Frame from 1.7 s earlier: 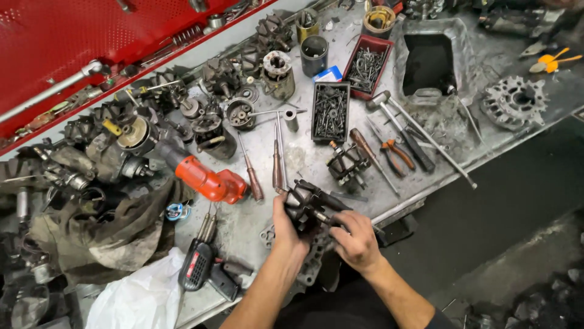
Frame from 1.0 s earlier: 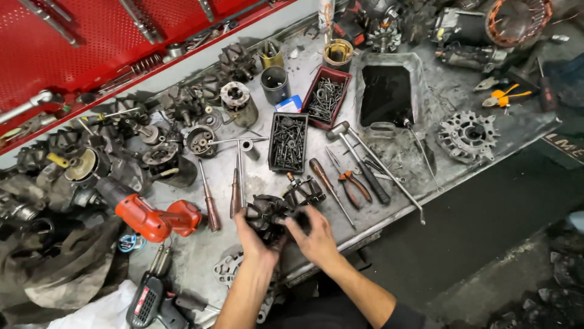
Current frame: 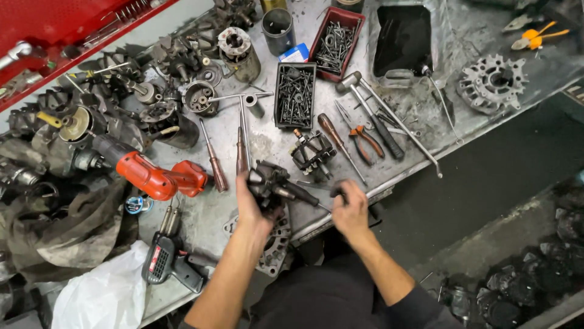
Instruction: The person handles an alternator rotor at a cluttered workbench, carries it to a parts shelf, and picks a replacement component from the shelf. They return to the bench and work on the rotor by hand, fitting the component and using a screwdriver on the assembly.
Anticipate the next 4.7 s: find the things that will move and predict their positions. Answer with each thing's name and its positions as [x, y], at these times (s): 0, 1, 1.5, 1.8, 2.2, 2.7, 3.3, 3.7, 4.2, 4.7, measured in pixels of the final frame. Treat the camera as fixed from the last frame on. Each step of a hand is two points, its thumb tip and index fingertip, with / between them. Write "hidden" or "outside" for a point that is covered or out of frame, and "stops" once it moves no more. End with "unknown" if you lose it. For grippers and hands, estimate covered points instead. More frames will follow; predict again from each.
dark claw-pole alternator rotor: [267, 185] [285, 167] [285, 169] [294, 163] stops
claw-pole alternator rotor with copper tip: [313, 154] [313, 154] [313, 154] [313, 154] [340, 170] [340, 167] [338, 170] [340, 172] [340, 172] [333, 170]
black-handled screwdriver: [303, 196] [377, 147] stops
dark round metal component: [339, 193] [390, 159] [392, 179] [371, 202] [362, 193] [362, 198] [359, 200] [358, 199] [354, 195] [352, 194]
left hand: [245, 171]/[271, 177] [294, 154]/[258, 160] [293, 154]/[255, 158] [301, 155]/[272, 144] [355, 168]/[352, 151] [356, 166]/[354, 152] [356, 170]/[352, 154] [355, 170]/[351, 155] [354, 171]/[350, 157] [351, 168]/[348, 152]
right hand: [338, 198]/[335, 191] [379, 157]/[391, 155] [383, 185]/[383, 175] [361, 202]/[364, 195] [354, 195]/[362, 182] [367, 192]/[368, 194] [349, 199]/[360, 190] [358, 189]/[350, 196] [355, 189]/[357, 190] [359, 184]/[347, 188]

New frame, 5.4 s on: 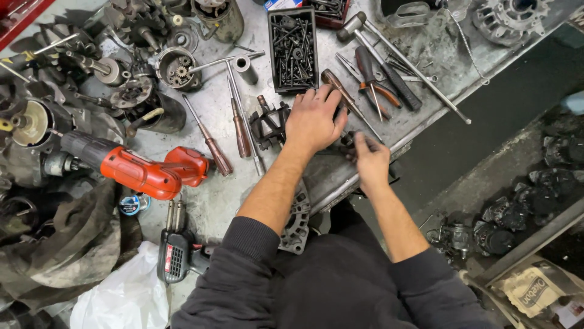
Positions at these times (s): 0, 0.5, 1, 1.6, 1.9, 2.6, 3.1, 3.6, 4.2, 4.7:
left hand: [344, 114]/[336, 98] [343, 113]/[335, 98] [347, 113]/[338, 99] [349, 112]/[341, 97] [349, 113]/[342, 95] [352, 113]/[344, 96] stops
right hand: [357, 134]/[350, 139] [345, 149]/[352, 136] [348, 147]/[356, 135] [349, 146]/[358, 134] [350, 145]/[357, 134] [349, 147]/[358, 132] [359, 133]/[352, 153] [355, 136]/[351, 133] [360, 139]/[348, 142] [351, 147]/[362, 135]

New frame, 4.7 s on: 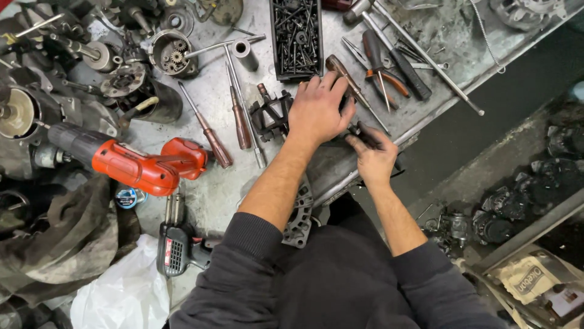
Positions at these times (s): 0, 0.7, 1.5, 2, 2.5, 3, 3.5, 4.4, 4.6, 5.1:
right hand: [348, 138]/[358, 125] [361, 121]/[353, 132] [359, 126]/[361, 123] [357, 120]/[353, 137] [355, 123]/[363, 122] [342, 128]/[361, 124] [354, 132]/[363, 119] [353, 124]/[356, 121] [359, 116]/[351, 126] [363, 110]/[348, 131]

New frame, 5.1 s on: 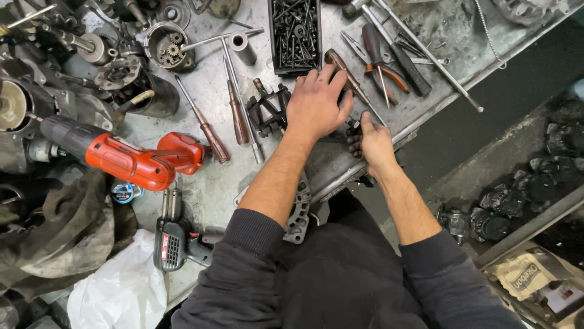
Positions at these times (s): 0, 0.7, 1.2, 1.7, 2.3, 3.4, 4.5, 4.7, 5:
claw-pole alternator rotor with copper tip: [326, 101] [325, 105] [323, 108] [319, 108] [320, 106] [317, 106] [313, 116] stops
dark round metal component: [356, 130] [353, 132] [350, 133] [354, 145] [347, 131] [348, 127] [344, 138] stops
left hand: [349, 96]/[342, 78] [348, 99]/[340, 81] [347, 101]/[339, 84] [341, 101]/[334, 83] [342, 98]/[334, 82] [338, 97]/[330, 83] [332, 108]/[324, 93] [332, 107]/[324, 94] [334, 103]/[326, 88]
right hand: [366, 112]/[350, 133] [361, 115]/[351, 137] [355, 119]/[351, 138] [366, 118]/[336, 142] [357, 118]/[345, 136] [348, 125]/[344, 119] [336, 135]/[333, 133] [334, 140]/[336, 127] [333, 138]/[337, 124]

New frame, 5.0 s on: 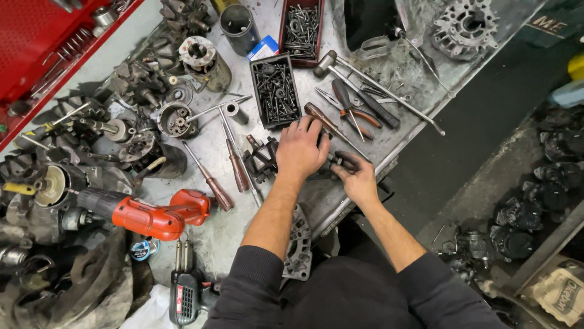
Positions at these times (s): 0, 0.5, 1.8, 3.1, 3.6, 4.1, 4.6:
claw-pole alternator rotor with copper tip: [309, 148] [308, 149] [308, 155] [306, 154] [303, 156] stops
dark round metal component: [343, 163] [341, 164] [339, 170] [338, 170] [336, 171] [330, 170] [328, 168]
left hand: [327, 138]/[319, 125] [325, 140]/[316, 127] [326, 145]/[317, 133] [322, 144]/[312, 131] [320, 145]/[311, 132] stops
right hand: [333, 167]/[335, 154] [337, 159]/[334, 164] [336, 169]/[333, 165] [336, 159]/[332, 171] [329, 170]/[334, 167] [333, 159]/[333, 176] [328, 161]/[325, 171]

